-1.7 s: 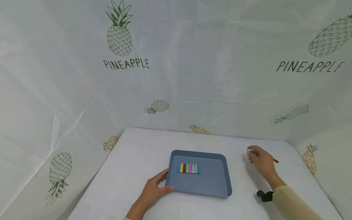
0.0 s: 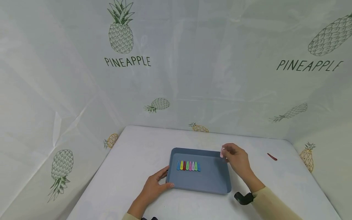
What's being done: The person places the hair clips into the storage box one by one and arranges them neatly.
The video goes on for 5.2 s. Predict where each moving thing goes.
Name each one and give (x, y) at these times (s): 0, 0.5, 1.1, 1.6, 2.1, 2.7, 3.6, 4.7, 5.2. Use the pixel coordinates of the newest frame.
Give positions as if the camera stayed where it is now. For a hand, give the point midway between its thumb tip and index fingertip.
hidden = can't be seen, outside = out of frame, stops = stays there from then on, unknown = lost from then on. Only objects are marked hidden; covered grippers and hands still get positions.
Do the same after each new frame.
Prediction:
pink hair clip: (222, 153) (213, 156) (207, 162) (203, 165) stops
right hand: (224, 151) (215, 154) (208, 159) (205, 163) (204, 164) (204, 165) (204, 165) (220, 150) (252, 146)

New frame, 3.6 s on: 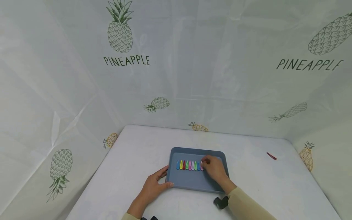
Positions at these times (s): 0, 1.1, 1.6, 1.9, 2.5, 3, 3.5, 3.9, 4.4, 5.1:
right hand: (203, 165) (220, 149) (252, 146) (271, 147) (280, 155) (277, 156) (281, 155) (280, 155) (278, 156) (272, 155)

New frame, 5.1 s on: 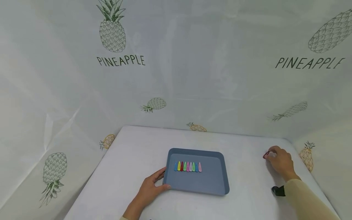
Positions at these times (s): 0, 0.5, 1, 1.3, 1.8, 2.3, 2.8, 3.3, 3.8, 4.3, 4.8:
dark red hair clip: (266, 155) (265, 154) (263, 153) (259, 151) (248, 153) (240, 155) (230, 156) (218, 157) (207, 161) (204, 166) (203, 168)
right hand: (273, 155) (271, 155) (269, 153) (264, 151) (253, 153) (245, 154) (234, 154) (221, 155) (210, 159) (206, 165) (207, 167)

